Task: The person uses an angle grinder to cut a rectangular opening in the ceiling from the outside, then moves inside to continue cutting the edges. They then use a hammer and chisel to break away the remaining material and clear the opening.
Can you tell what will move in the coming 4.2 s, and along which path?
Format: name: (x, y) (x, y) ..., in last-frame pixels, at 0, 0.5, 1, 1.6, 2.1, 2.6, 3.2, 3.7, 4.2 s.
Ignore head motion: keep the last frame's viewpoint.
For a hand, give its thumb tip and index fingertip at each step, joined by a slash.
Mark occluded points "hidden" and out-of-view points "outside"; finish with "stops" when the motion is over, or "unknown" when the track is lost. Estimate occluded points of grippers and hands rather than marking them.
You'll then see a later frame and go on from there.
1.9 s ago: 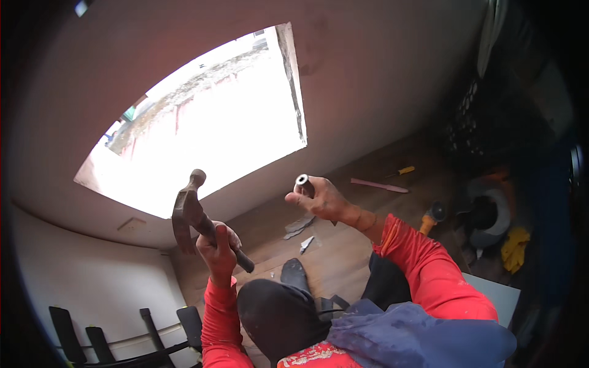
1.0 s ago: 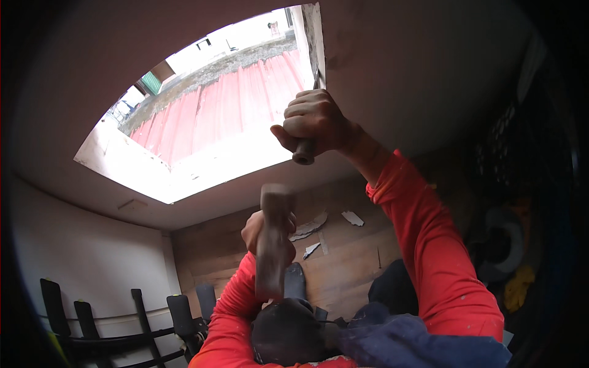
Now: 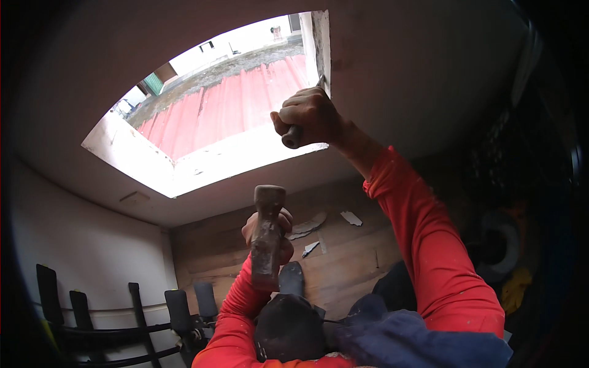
claw hammer: (268, 236) (276, 261) (284, 206) (263, 216) (281, 185) (249, 272) (249, 231) (273, 212) (270, 210)
metal chisel: (305, 113) (307, 116) (304, 114) (304, 116) (305, 114) (304, 119) (297, 150) (313, 131) (308, 122)
left hand: (284, 228)/(284, 229) (305, 218)/(300, 214) (298, 214)/(298, 212) (282, 224)/(280, 220) (299, 204)/(297, 204) (289, 232)/(288, 223) (253, 247)/(282, 219) (283, 221)/(288, 217) (289, 214)/(292, 213)
right hand: (277, 119)/(295, 125) (282, 126)/(296, 128) (283, 129)/(291, 127) (280, 129)/(292, 129) (283, 136)/(294, 131) (285, 136)/(292, 130) (276, 161)/(291, 159) (287, 135)/(304, 138) (283, 142)/(294, 137)

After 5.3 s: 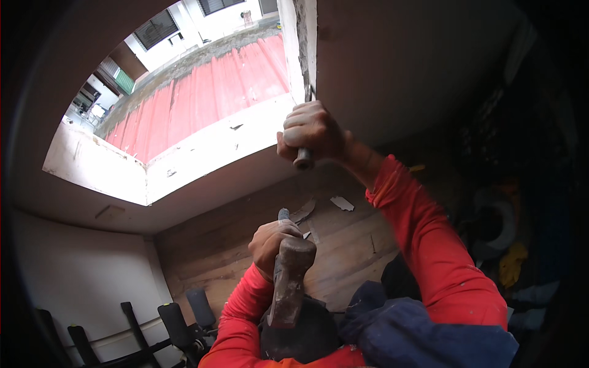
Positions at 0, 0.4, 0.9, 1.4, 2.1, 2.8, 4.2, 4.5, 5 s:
claw hammer: (289, 269) (290, 199) (263, 253) (265, 225) (258, 245) (268, 270) (278, 274) (266, 268) (203, 258)
metal chisel: (306, 131) (304, 121) (299, 127) (294, 146) (294, 133) (299, 132) (303, 124) (305, 119) (244, 216)
left hand: (294, 236)/(292, 246) (299, 219)/(296, 216) (290, 238)/(294, 230) (275, 235)/(281, 226) (287, 233)/(287, 231) (292, 236)/(296, 230) (295, 234)/(296, 227) (296, 239)/(292, 227) (215, 277)/(228, 242)
right hand: (284, 146)/(297, 144) (283, 150)/(288, 143) (280, 151)/(286, 145) (274, 170)/(282, 168) (273, 152)/(280, 147) (280, 150)/(286, 145) (278, 135)/(297, 134) (276, 138)/(297, 130) (276, 242)/(262, 225)

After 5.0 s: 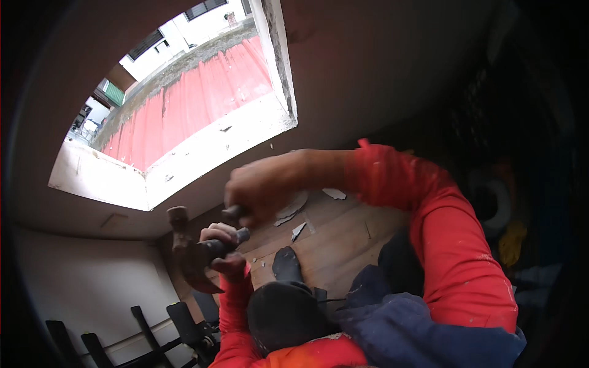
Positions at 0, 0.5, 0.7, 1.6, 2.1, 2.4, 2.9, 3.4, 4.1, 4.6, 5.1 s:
claw hammer: (202, 251) (144, 297) (186, 291) (155, 186) (173, 207) (206, 185) (206, 207) (163, 231) (171, 228) (154, 256) (190, 158)
metal chisel: (237, 210) (359, 335) outside (327, 187) (224, 80) (237, 66) (244, 55) (241, 57) (256, 80) (243, 53) (235, 57)
left hand: (214, 266)/(225, 235) (176, 317)/(171, 293) (193, 301)/(180, 293) (153, 219)/(198, 217) (179, 247)/(230, 214) (215, 215)/(255, 198) (207, 269)/(253, 197) (179, 263)/(228, 190) (168, 254)/(221, 210) (165, 291)/(216, 219) (170, 213)/(237, 184)
right hand: (268, 231)/(255, 217) (454, 353)/(442, 358) (479, 363)/outside (321, 205)/(328, 201) (203, 103)/(218, 93) (213, 83)/(230, 80) (218, 82)/(221, 84) (219, 78)/(225, 79) (247, 96)/(251, 87) (228, 79)/(227, 71) (226, 80)/(228, 74)

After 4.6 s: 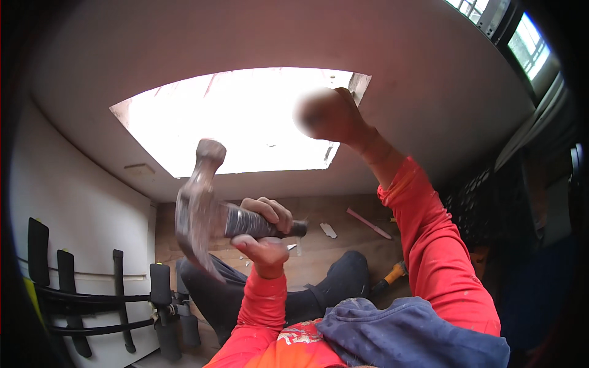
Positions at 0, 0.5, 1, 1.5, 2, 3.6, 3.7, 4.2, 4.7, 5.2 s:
claw hammer: (224, 219) (273, 168) (219, 238) (272, 193) (243, 198) (262, 183) (267, 181) (254, 228) (269, 177) (279, 198)
metal chisel: (326, 112) (318, 111) (322, 115) (322, 115) (324, 110) (331, 112) (329, 111) (316, 99) (321, 103) (339, 122)
left hand: (228, 245)/(274, 214) (251, 198)/(290, 197) (237, 248)/(279, 217) (262, 201)/(302, 200) (237, 227)/(281, 206) (254, 207)/(294, 201) (262, 204)/(299, 200) (267, 242)/(307, 199) (263, 192)/(307, 187) (275, 231)/(306, 210)
right hand: (309, 125)/(310, 119) (305, 123)/(309, 120) (304, 126)/(308, 123) (306, 124)/(310, 121) (303, 122)/(309, 116) (311, 122)/(318, 116) (309, 123)/(316, 115) (299, 105)/(306, 101) (300, 112)/(307, 106) (316, 127)/(326, 124)

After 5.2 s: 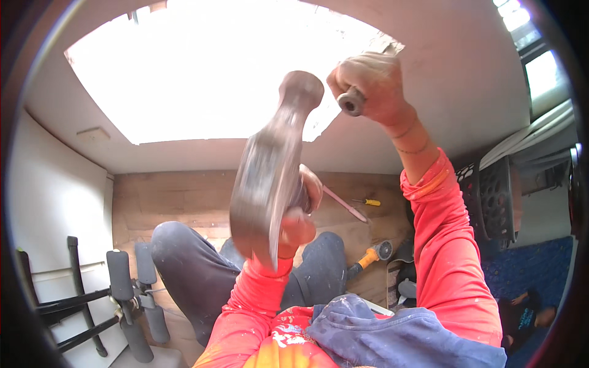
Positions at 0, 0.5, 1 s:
claw hammer: (279, 175) (273, 246) (268, 174)
metal chisel: (362, 87) (348, 74) (354, 78)
left hand: (283, 226)/(308, 191) (326, 235)/(333, 200) (279, 218)/(305, 185)
right hand: (330, 88)/(345, 86) (321, 81)/(332, 77) (320, 89)/(334, 82)

